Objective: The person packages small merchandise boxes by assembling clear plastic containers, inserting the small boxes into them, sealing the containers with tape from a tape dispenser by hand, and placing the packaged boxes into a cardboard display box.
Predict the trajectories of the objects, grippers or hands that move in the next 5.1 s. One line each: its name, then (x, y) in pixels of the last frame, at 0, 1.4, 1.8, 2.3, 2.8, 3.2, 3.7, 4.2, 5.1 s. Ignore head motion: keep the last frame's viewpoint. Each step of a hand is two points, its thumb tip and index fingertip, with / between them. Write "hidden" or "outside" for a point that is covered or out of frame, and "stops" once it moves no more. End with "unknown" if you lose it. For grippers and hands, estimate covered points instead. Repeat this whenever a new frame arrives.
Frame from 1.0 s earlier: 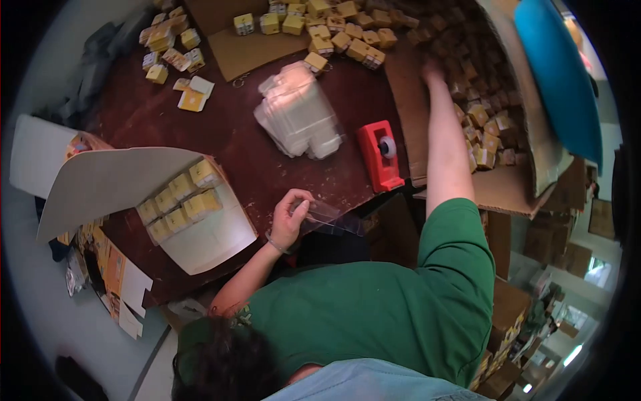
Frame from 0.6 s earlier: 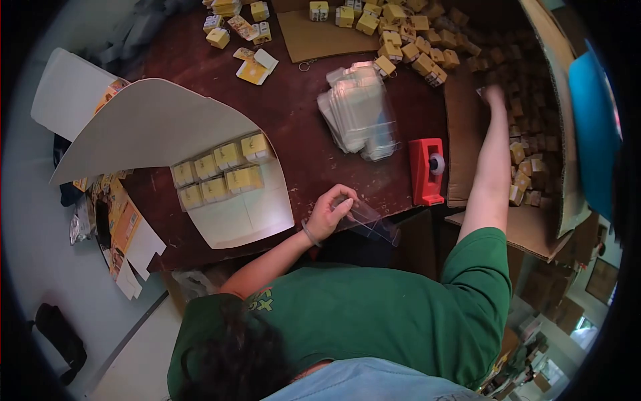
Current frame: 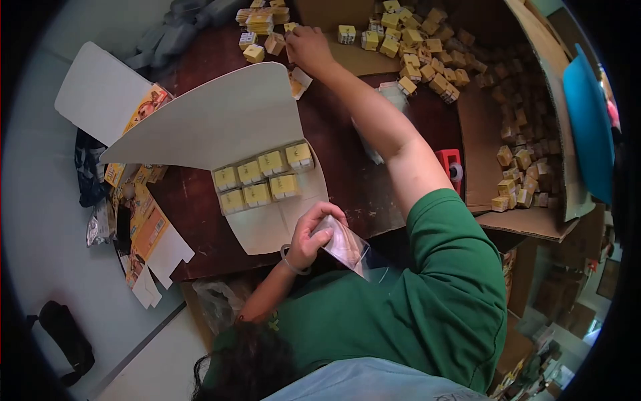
clear plastic container: (349, 249) (375, 272) (380, 272) (376, 274) (366, 281) (367, 289) (367, 288) (363, 297) (353, 291)
small yellow merchandise box: (290, 46) (380, 243) (382, 239) (379, 240) (375, 255) (369, 266) (369, 265) (361, 270) (357, 261)
left hand: (330, 233)/(341, 216) (377, 249)/(379, 221) (376, 247)/(377, 220) (375, 234)/(380, 228) (364, 248)/(374, 240) (369, 254)/(372, 259) (368, 253)/(371, 255) (355, 266)/(366, 261) (345, 255)/(364, 261)
right hand: (288, 45)/(289, 39) (400, 242)/(397, 234) (398, 241)/(396, 233) (386, 238)/(379, 224) (382, 245)/(376, 238) (377, 254)/(366, 248) (383, 268)/(373, 251) (368, 271)/(362, 256) (368, 262)/(366, 255)

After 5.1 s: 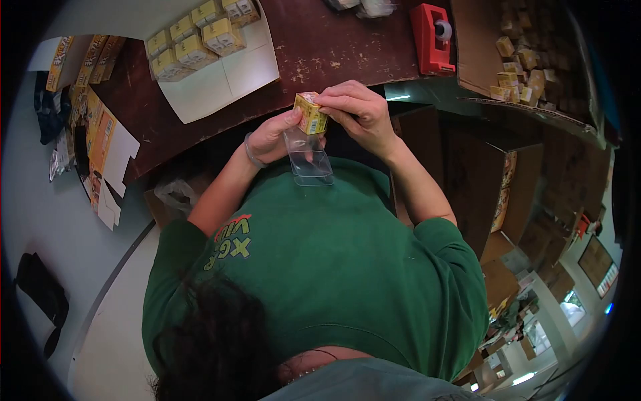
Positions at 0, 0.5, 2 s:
clear plastic container: (309, 157) (316, 139) (328, 73)
small yellow merchandise box: (311, 112) (321, 94) (379, 71)
left hand: (295, 106)/(323, 117) (297, 83)/(329, 99) (291, 65)/(310, 42)
right hand: (324, 111)/(318, 98) (330, 101)/(320, 71) (376, 95)/(394, 49)

